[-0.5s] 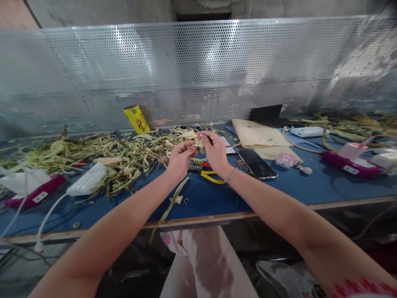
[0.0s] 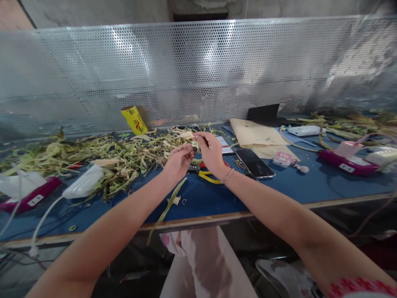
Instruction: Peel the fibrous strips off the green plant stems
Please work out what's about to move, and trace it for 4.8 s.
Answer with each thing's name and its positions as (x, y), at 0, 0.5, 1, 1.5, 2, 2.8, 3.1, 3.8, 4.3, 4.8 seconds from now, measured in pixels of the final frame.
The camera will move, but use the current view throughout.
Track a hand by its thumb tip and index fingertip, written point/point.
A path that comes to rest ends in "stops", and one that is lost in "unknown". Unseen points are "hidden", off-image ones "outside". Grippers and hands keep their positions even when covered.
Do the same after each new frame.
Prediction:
left hand: (193, 148)/(191, 145) (195, 149)/(193, 144) (196, 150)/(193, 146) (197, 151)/(191, 146) (194, 143)/(191, 148) (191, 142)/(189, 149) (191, 142)/(188, 149) (186, 142)/(185, 146) stops

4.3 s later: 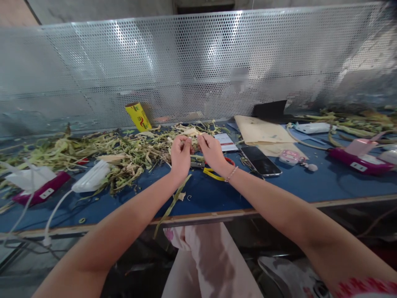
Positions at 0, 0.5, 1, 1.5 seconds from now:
left hand: (191, 137)/(189, 142) (191, 137)/(189, 143) (198, 140)/(194, 147) (198, 139)/(194, 146)
right hand: (198, 136)/(203, 147) (198, 133)/(200, 145) (200, 133)/(199, 140) (201, 132)/(199, 138)

